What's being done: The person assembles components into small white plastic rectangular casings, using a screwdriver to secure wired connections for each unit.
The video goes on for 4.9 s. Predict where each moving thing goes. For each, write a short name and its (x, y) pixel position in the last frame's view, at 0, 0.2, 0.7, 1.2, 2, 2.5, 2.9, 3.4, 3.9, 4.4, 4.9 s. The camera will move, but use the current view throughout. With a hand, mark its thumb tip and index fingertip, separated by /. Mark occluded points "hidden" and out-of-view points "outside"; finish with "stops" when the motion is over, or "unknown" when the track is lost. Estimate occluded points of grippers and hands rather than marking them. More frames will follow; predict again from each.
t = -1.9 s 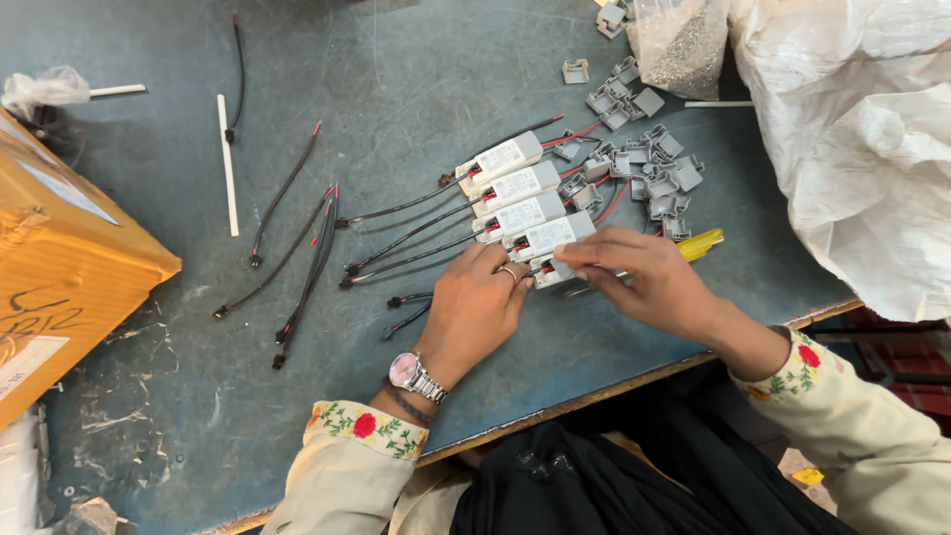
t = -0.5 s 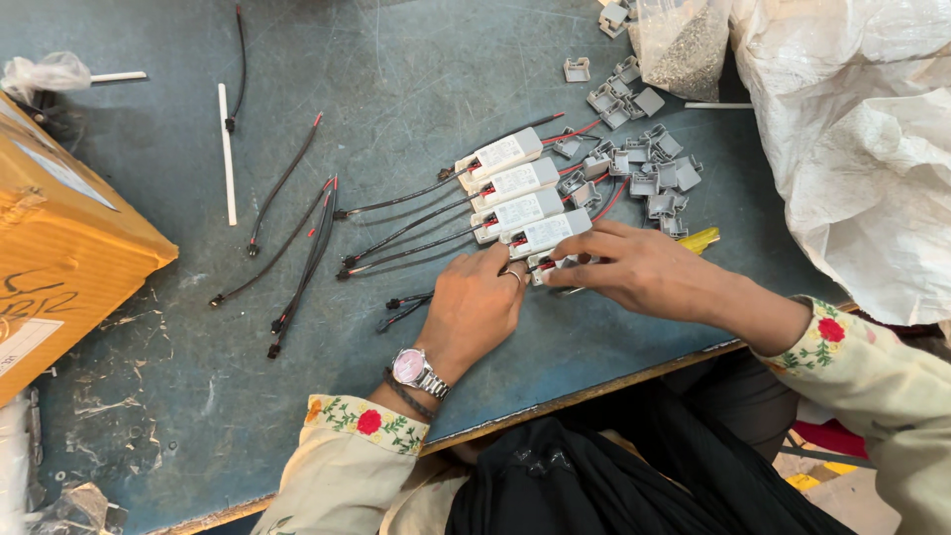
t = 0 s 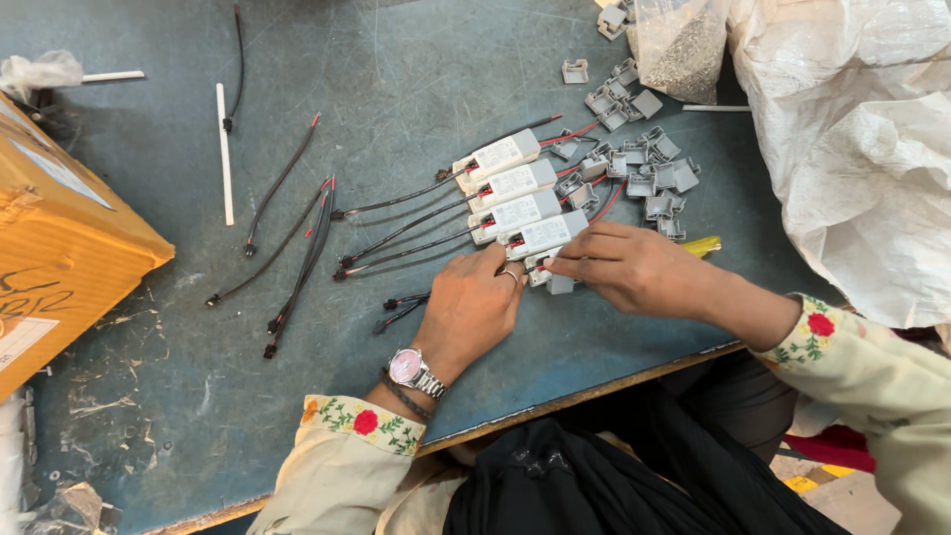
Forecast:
yellow-handled screwdriver: (669, 260) (669, 260) (669, 260) (669, 260) (669, 260) (669, 260) (669, 260) (693, 263) (698, 215) (666, 213) (702, 289)
white wired casing: (571, 263) (569, 262) (565, 263) (567, 267) (555, 279) (560, 283) (558, 277) (560, 286) (580, 276) (580, 277) (586, 288)
grey plastic end cap: (560, 281) (561, 278) (545, 269) (544, 274) hidden hidden (519, 283) (525, 296) (551, 287) (557, 285) (558, 297)
left hand: (522, 282)/(513, 277) (520, 280)/(514, 274) (520, 282)/(512, 277) (527, 286)/(517, 282) (536, 293)/(511, 300) (536, 291)/(513, 296) (527, 299)/(514, 264) (527, 321)/(514, 279) (551, 314)/(530, 271) (539, 306)/(534, 289) (557, 317)/(544, 278)
right hand: (585, 285)/(549, 266) (566, 302)/(544, 267) (548, 292)/(529, 252) (558, 293)/(539, 265) (546, 303)/(521, 281) (551, 308)/(521, 280) (648, 326)/(645, 294) (697, 271)/(697, 243) (705, 196)/(679, 256) (617, 227)/(607, 265) (677, 272)/(663, 316)

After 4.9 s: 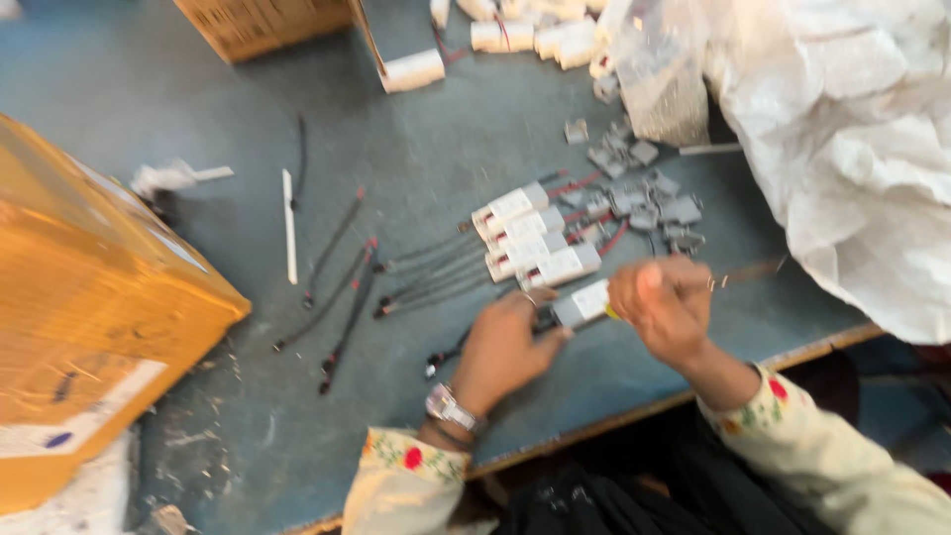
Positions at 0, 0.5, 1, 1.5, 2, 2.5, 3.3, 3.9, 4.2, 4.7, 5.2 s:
yellow-handled screwdriver: (687, 290) (624, 333) (592, 327) (584, 318) stops
white wired casing: (590, 303) (401, 240) hidden hidden hidden hidden hidden hidden hidden hidden hidden
grey plastic end cap: hidden hidden hidden hidden (630, 209) (551, 264) (559, 264) (538, 275) (536, 279) (540, 292) (543, 293)
left hand: (566, 331)/(552, 297) (413, 287)/(364, 269) (157, 276)/(87, 270) (517, 272)/(508, 254) (510, 292)/(504, 278) (521, 295)/(517, 285) (530, 292)/(524, 279) (525, 293)/(521, 292) (526, 294)/(520, 294) (538, 286)/(526, 289) (544, 293)/(525, 307)
right hand: (654, 273)/(655, 317) (604, 344)/(623, 327) (587, 342)/(577, 319) (642, 262)/(643, 251) (633, 213)/(631, 199) (555, 262)/(549, 254) (574, 280)/(542, 252) (552, 291)/(527, 264) (551, 296)/(527, 268) (554, 305)/(528, 282) (559, 307)/(537, 281)

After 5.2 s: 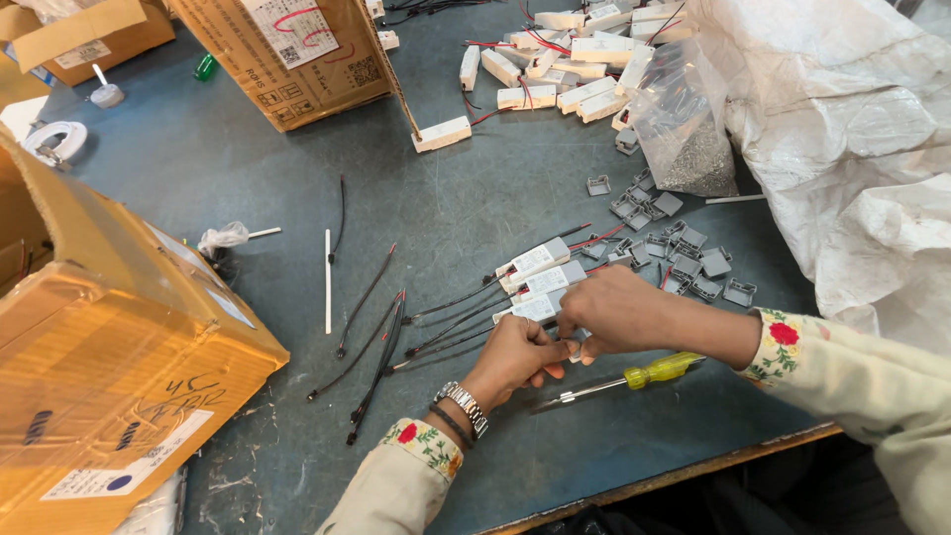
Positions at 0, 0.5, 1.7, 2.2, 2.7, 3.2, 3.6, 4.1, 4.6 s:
yellow-handled screwdriver: (621, 382) (621, 382) (621, 382) (622, 379) (635, 380) (638, 290) (684, 279) (616, 301) (699, 365)
white wired casing: (597, 337) (596, 333) (595, 333) (610, 327) (612, 331) (608, 332) (618, 335) (625, 332) (546, 259)
grey plastic end cap: (574, 349) hidden hidden (582, 338) (580, 338) (585, 339) (593, 342) (594, 343) hidden
left hand: (575, 348)/(557, 361) (571, 350)/(555, 363) (572, 350)/(561, 355) (574, 360)/(564, 323) (584, 360)/(568, 325) (591, 363)/(570, 332) (586, 361)/(574, 335) (588, 360)/(579, 334) (504, 321)/(475, 305)
right hand: (589, 364)/(568, 337) (581, 357)/(570, 341) (581, 349)/(569, 331) (641, 420)/(620, 379) (647, 390)/(632, 372) (628, 282)/(636, 317) (635, 263)/(646, 312) (584, 292)/(606, 327) (704, 367)/(678, 369)

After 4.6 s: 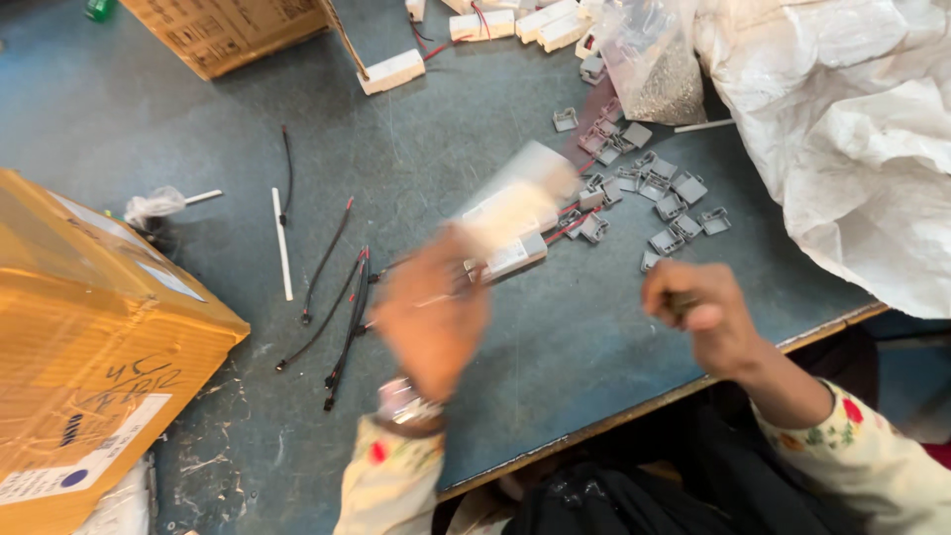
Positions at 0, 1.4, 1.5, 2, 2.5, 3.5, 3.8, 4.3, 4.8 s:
yellow-handled screwdriver: (678, 303) (613, 316) stops
white wired casing: (507, 257) (549, 260) (555, 260) (562, 252) (566, 269) (562, 266) (567, 269) (573, 273) (574, 276)
grey plastic end cap: hidden (668, 260) (649, 252) (547, 263) (549, 278) (540, 277) (544, 284) stops
left hand: (475, 273)/(441, 258) (514, 295)/(507, 267) (520, 296)/(513, 267) (535, 288)/(513, 289) (522, 283)/(518, 283) (523, 281)/(522, 277) (538, 283)/(529, 287) (544, 292)/(533, 288) (536, 293)/(526, 291)
right hand: (684, 304)/(656, 309) (675, 272)/(652, 254) (652, 266)/(638, 247) (574, 285)/(545, 260) (568, 294)/(543, 268) (555, 290)/(536, 273) (554, 295)/(537, 278) (559, 303)/(536, 283) (553, 299)/(537, 288)

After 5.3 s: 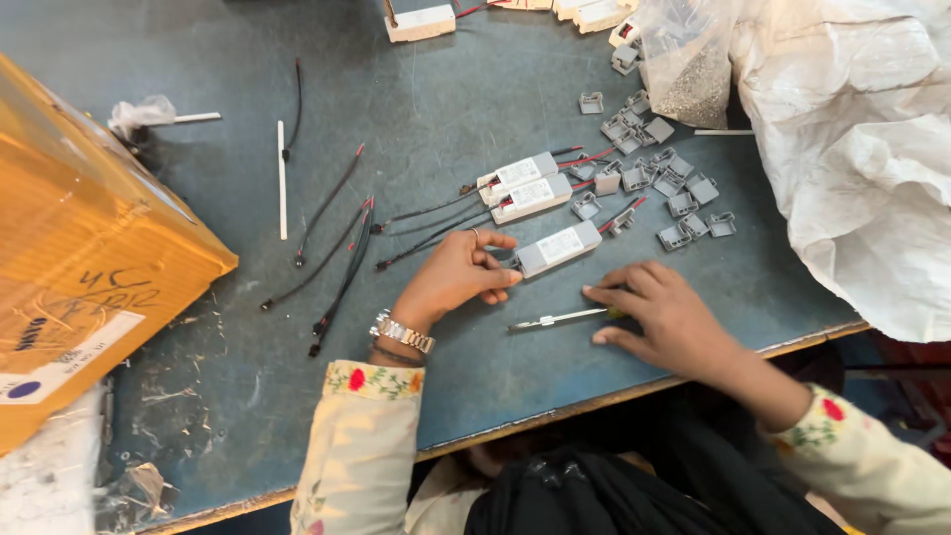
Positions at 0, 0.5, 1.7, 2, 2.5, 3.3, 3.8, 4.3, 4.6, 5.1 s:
yellow-handled screwdriver: (606, 311) (659, 143) (572, 284) (574, 299) (574, 289) stops
white wired casing: (530, 198) (530, 198) (530, 198) (530, 198) (535, 187) (554, 227) (555, 228) stops
grey plastic end cap: hidden hidden (626, 231) (626, 231) (633, 212) (542, 231) stops
left hand: (516, 277)/(514, 252) (510, 279)/(513, 258) outside (343, 183)/(323, 178) (492, 216)/(487, 200) (517, 245)/(514, 243) (519, 243)/(516, 243) (518, 242)/(516, 241) (519, 243)/(517, 243) (532, 254)/(525, 234)
right hand: (600, 329)/(594, 291) (651, 129)/(621, 197) (568, 292)/(571, 282) (551, 321)/(550, 299) (629, 226)/(638, 194) (542, 250)/(541, 224) (543, 247)/(542, 229) (542, 250)/(528, 221) (545, 250)/(534, 233) (545, 251)/(530, 221)

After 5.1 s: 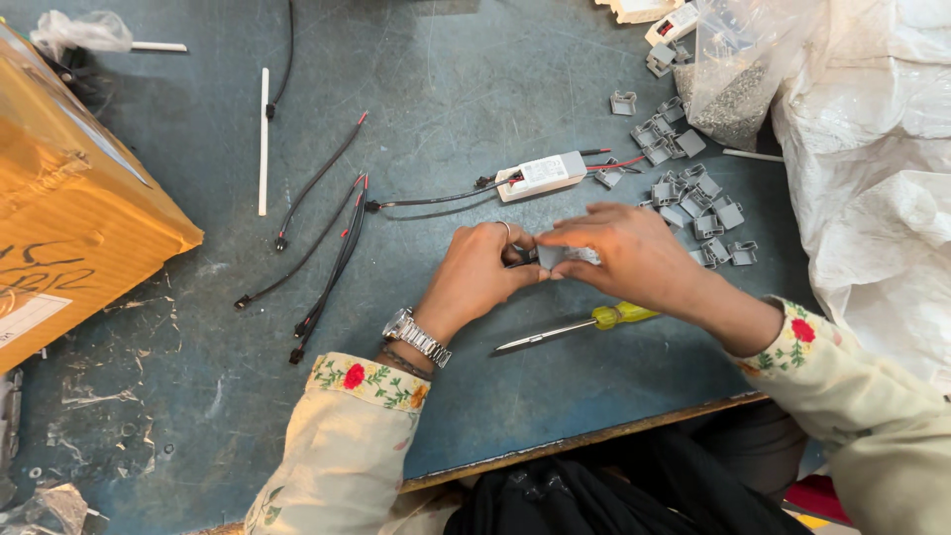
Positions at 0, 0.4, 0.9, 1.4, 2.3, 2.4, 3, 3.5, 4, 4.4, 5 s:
yellow-handled screwdriver: (587, 322) (587, 322) (587, 322) (587, 322) (777, 158) (814, 163) (580, 222) (612, 182) (627, 333) (499, 346) (505, 335)
white wired casing: (578, 259) (575, 251) (575, 256) (571, 258) (579, 248) (579, 249) (577, 244) (564, 253) (524, 143) hidden hidden
left hand: (542, 278)/(533, 252) (537, 273)/(532, 249) (538, 274)/(534, 253) (538, 260)/(524, 259) (522, 264)/(523, 257) (521, 264)/(520, 259) (517, 265)/(514, 261) (520, 269)/(517, 262) (487, 205)/(448, 157) outside (478, 197)/(469, 187)
right hand: (558, 276)/(545, 240) (557, 272)/(546, 241) (559, 275)/(552, 248) (550, 276)/(540, 251) (827, 139)/(745, 220) (755, 140)/(690, 221) (562, 212)/(568, 249) (607, 158)/(593, 215) (597, 327)/(602, 320) (488, 396)/(499, 356) (585, 209)/(595, 189)

